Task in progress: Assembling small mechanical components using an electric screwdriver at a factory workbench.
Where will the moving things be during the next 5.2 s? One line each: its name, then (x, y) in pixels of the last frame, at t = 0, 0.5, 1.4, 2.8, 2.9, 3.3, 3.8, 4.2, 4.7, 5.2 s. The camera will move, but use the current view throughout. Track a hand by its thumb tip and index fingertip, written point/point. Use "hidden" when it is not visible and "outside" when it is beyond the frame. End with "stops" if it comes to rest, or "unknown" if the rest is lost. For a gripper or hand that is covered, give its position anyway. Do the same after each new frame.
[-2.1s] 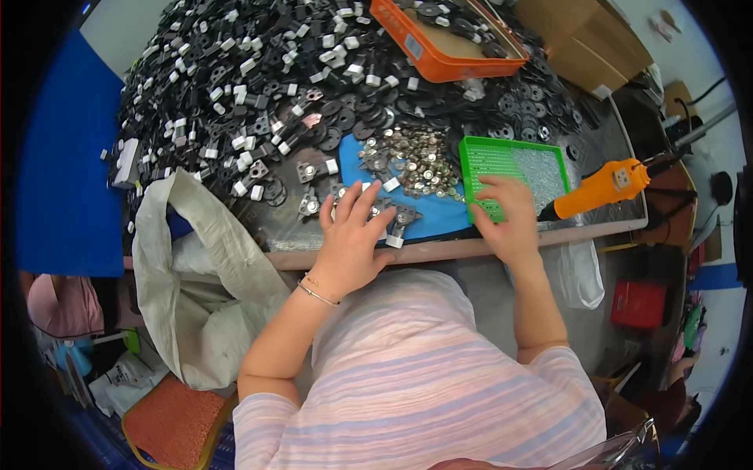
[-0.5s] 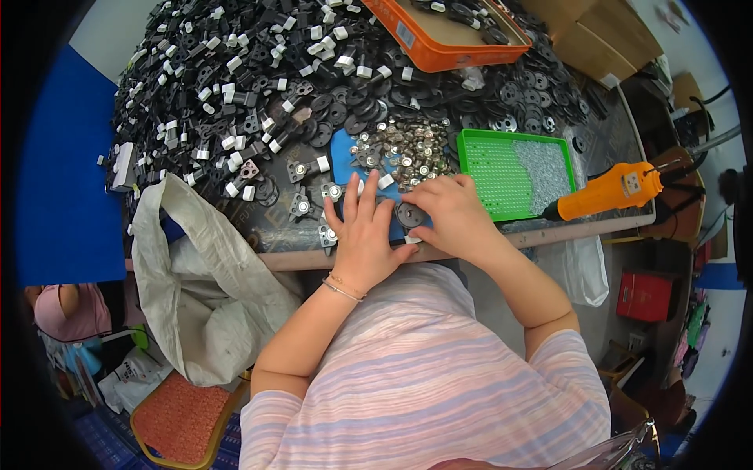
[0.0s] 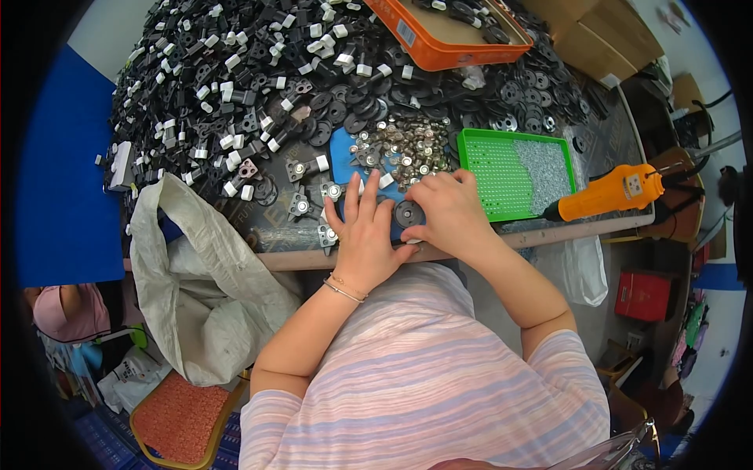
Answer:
black plastic disc: hidden hidden (365, 191) (372, 165) stops
black plastic disc: hidden hidden (390, 145) hidden hidden hidden (397, 145) (412, 134) hidden hidden
right hand: (409, 236)/(413, 202) (410, 209)/(414, 170) (390, 207)/(369, 170) (391, 181)/(372, 152) (391, 181)/(373, 151) (394, 180)/(372, 149) (411, 158)/(396, 130) (422, 146)/(414, 123) outside (397, 118)/(400, 104)

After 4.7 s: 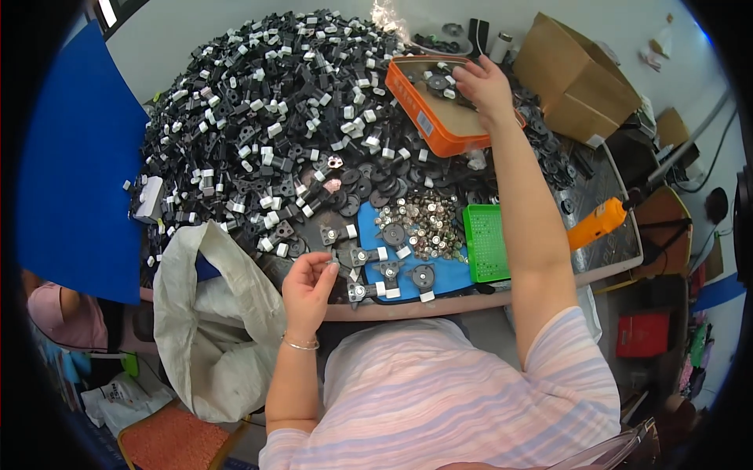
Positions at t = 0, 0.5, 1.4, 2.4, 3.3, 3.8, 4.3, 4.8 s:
orange electric screwdriver: (597, 223) (597, 223) (597, 223) (597, 223) (579, 220) (609, 224) (596, 235) (561, 235)
black plastic disc: hidden (416, 186) (355, 263) (362, 255) stops
left hand: (335, 267)/(331, 258) (339, 267)/(334, 257) (350, 267)/(353, 258) (323, 269)/(317, 260) (425, 256)/(427, 244) (521, 248)/(520, 242) (442, 221)/(445, 212) (419, 290)/(411, 261)
right hand: (452, 72)/(469, 56) (412, 194)/(414, 182) (379, 277)/(372, 265) (376, 267)/(364, 242) (554, 229)/(592, 198) (587, 217)/(597, 193) (576, 232)/(583, 204) (525, 228)/(544, 213)

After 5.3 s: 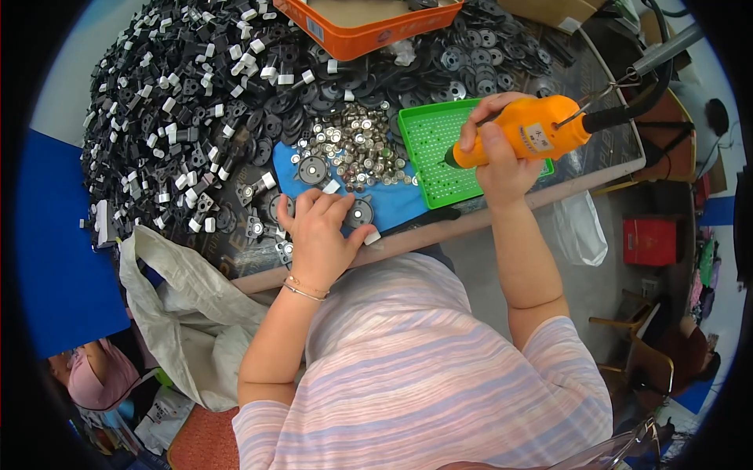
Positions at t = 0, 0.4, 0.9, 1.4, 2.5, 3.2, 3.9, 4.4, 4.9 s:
orange electric screwdriver: (529, 130) (521, 127) (431, 166) (376, 164) (423, 184) (416, 204) (385, 195) (528, 137) (525, 136)
black plastic disc: (359, 214) (359, 214) (360, 214) (360, 215) (358, 215) (355, 219) (365, 215) (373, 213) (382, 209)
black bracket with white tip: (371, 235) (370, 236) (372, 235) (372, 235) (368, 235) (364, 236) (370, 237) (385, 233) (390, 232)
left hand: (369, 231)/(351, 201) (370, 230)/(351, 201) (371, 229)/(355, 202) (373, 226)/(356, 199) (365, 223)/(360, 218) (373, 230)/(356, 201) (365, 222)/(356, 206) (383, 229)/(367, 199) (390, 226)/(376, 193)
right hand: (473, 126)/(498, 101) (480, 124)/(490, 101) (376, 185)/(389, 140) (333, 197)/(338, 162) (386, 209)/(386, 149) (393, 224)/(389, 162) (345, 228)/(337, 199) (481, 139)/(496, 114) (474, 140)/(491, 116)

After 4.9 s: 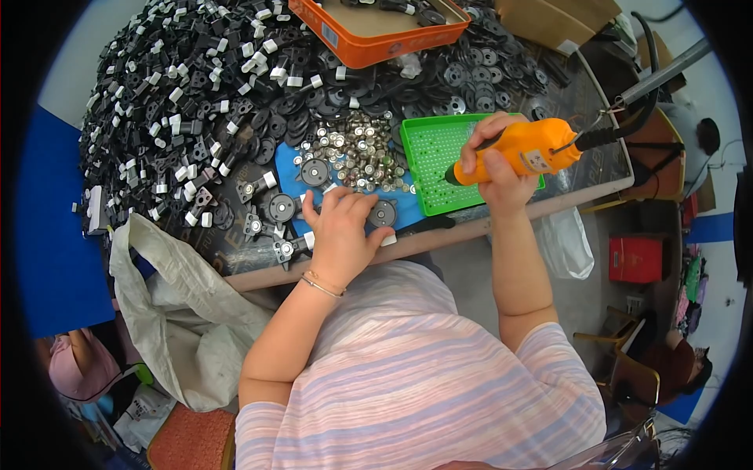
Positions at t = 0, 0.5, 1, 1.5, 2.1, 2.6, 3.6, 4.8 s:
orange electric screwdriver: (524, 149) (514, 169) (426, 166) (465, 174) (533, 133) (521, 131) (433, 152) (486, 115)
black plastic disc: (314, 173) (314, 173) (314, 173) (314, 173) (317, 173) (350, 201) (360, 216) (360, 215)
black bracket with white tip: (328, 187) (328, 187) (328, 187) (328, 187) (329, 190) (358, 221) (367, 238) (365, 237)
left hand: (386, 232)/(375, 199) (386, 234)/(373, 201) (386, 230)/(373, 205) (387, 232)/(378, 202) (336, 199)/(305, 146) (359, 230)/(345, 171) (366, 232)/(354, 203) (365, 230)/(356, 202)
right hand: (474, 152)/(491, 131) (460, 190)/(459, 152) (359, 207)/(365, 177) (423, 231)/(404, 186) (489, 124)/(504, 109) (476, 123)/(490, 106) (366, 181)/(372, 148) (452, 149)/(425, 116)

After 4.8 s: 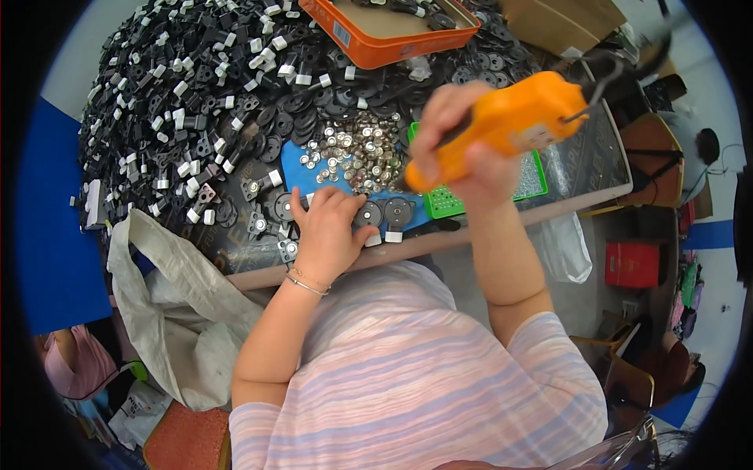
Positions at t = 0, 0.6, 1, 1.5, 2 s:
orange electric screwdriver: (506, 123) (526, 123) (524, 121) (450, 156) (401, 155)
black plastic disc: (367, 215) (368, 215) (369, 215) (363, 220) (353, 224)
right hand: (472, 155)/(446, 121) (484, 116)/(496, 102) (487, 116)/(491, 104) (378, 186)/(384, 152) (337, 204)/(345, 164)

